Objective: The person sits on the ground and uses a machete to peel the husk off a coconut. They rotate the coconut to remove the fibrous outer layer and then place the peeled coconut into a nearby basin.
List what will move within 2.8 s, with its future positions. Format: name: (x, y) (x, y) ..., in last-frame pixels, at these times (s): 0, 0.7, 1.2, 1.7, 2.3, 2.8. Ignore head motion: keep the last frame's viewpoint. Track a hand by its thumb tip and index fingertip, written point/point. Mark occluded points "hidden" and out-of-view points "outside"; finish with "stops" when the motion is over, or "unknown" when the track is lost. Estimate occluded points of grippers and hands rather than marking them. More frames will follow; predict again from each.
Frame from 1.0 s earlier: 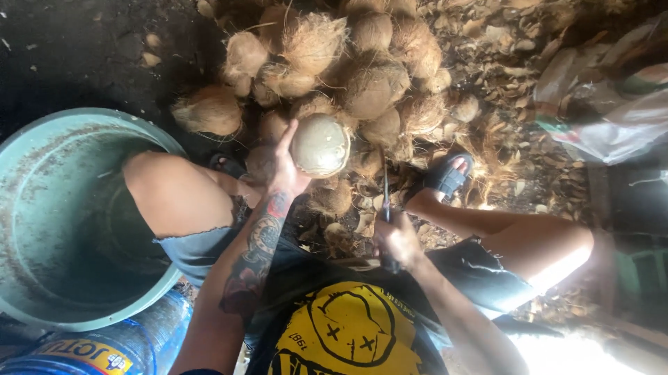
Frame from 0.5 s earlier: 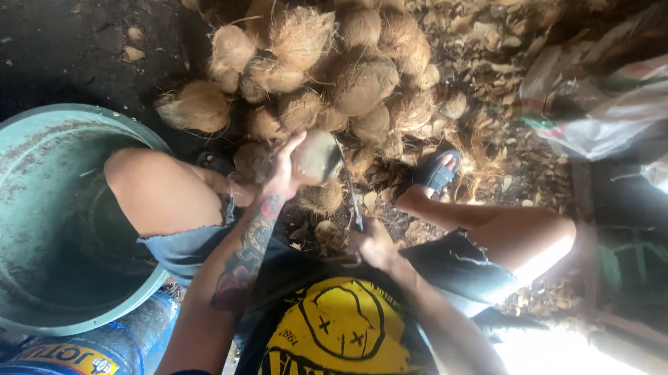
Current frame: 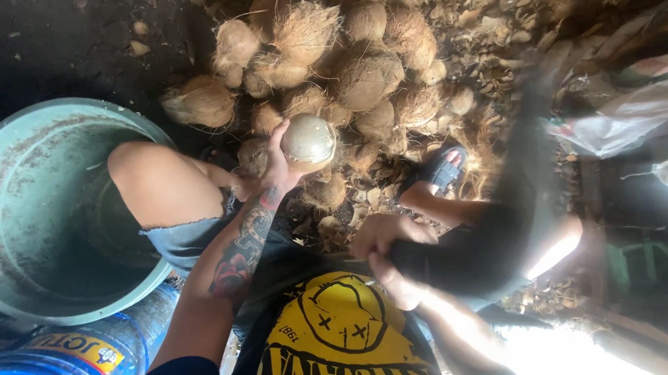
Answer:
pale round coconut: (308, 144) (305, 142) (314, 158) (316, 153) (309, 156) (304, 149)
machete: (517, 198) (530, 302) (422, 156) (365, 183) (367, 187) (342, 181)
left hand: (288, 119)/(297, 125) (287, 114)/(286, 129) (294, 125)/(297, 131) (293, 131)/(305, 133) (272, 133)/(303, 134) (287, 129)/(293, 134)
right hand: (368, 251)/(372, 252) (365, 237)/(372, 221) (377, 224)/(378, 228) (359, 225)/(356, 231) (359, 227)/(358, 236) (349, 232)/(351, 234)

